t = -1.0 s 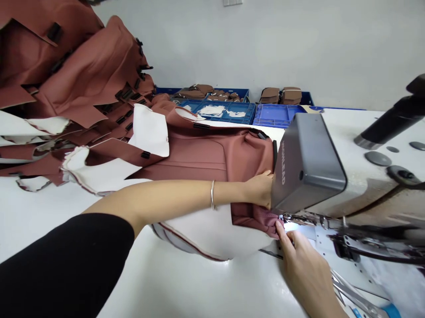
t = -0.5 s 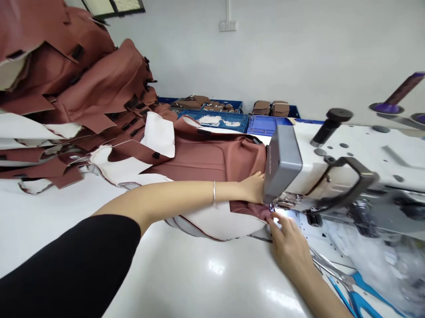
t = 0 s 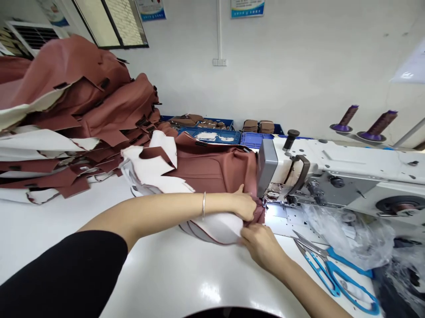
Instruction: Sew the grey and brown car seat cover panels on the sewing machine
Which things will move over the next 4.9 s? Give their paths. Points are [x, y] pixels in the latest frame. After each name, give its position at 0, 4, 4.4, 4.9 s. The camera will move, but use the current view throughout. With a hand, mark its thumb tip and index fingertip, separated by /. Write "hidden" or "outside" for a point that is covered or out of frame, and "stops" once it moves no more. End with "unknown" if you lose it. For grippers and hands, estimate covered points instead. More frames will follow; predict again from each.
brown and grey car seat cover: [199, 181] [163, 217] [169, 207] [176, 206]
left hand: [252, 219]/[250, 217] [262, 228]/[263, 230] [271, 223]/[271, 224] [301, 221]/[300, 220]
right hand: [240, 235]/[245, 245] [264, 245]/[254, 243] stops

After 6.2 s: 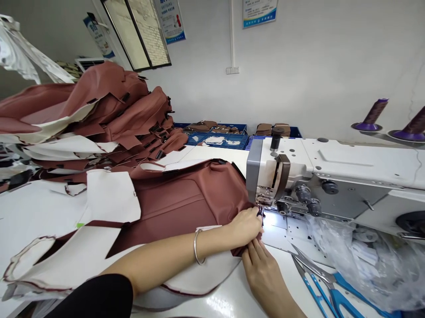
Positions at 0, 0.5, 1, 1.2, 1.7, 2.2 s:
brown and grey car seat cover: [159, 221] [161, 216] [162, 211] [165, 211] stops
left hand: [262, 228]/[258, 224] [259, 227]/[255, 227] [259, 224]/[256, 221] [260, 221]/[256, 219] [250, 216]/[252, 216] [260, 224]/[260, 224]
right hand: [250, 257]/[244, 250] [251, 258]/[245, 251] [252, 255]/[245, 250] [252, 250]/[246, 246] [251, 239]/[247, 231] [249, 244]/[242, 235]

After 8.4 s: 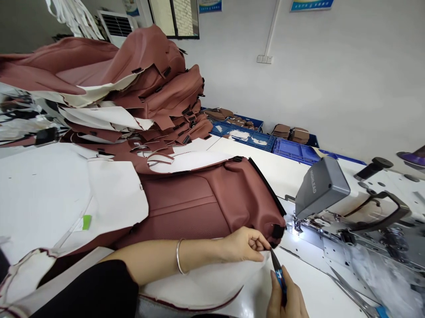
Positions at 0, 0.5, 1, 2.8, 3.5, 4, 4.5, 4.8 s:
brown and grey car seat cover: [166, 219] [166, 219] [174, 205] hidden [183, 227] [183, 225] stops
blue thread snips: [279, 274] [281, 281] [282, 288] hidden hidden [249, 196] [254, 196] [254, 203]
left hand: [268, 265]/[270, 251] [268, 252]/[277, 257] [280, 250]/[287, 252] unknown

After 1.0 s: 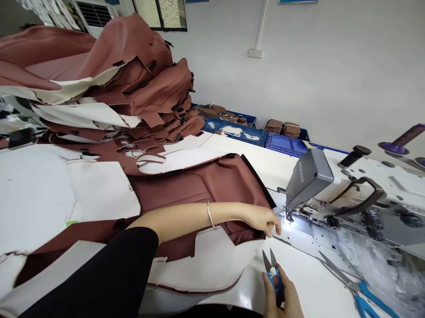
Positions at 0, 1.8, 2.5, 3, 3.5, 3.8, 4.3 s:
brown and grey car seat cover: [166, 203] hidden [177, 225] [175, 222] [173, 221] stops
blue thread snips: [274, 274] hidden hidden [241, 189] [245, 189] [246, 196] [240, 198]

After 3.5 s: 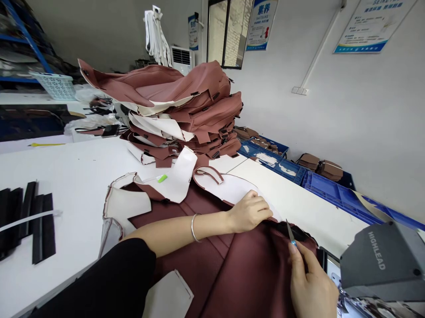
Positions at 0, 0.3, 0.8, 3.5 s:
blue thread snips: [293, 241] [290, 249] [287, 252] hidden
left hand: [270, 215]/[269, 216] [269, 226]/[264, 223] [270, 225]/[263, 225] unknown
right hand: [291, 247]/[290, 244] [284, 256]/[289, 251] [285, 258]/[289, 253] unknown

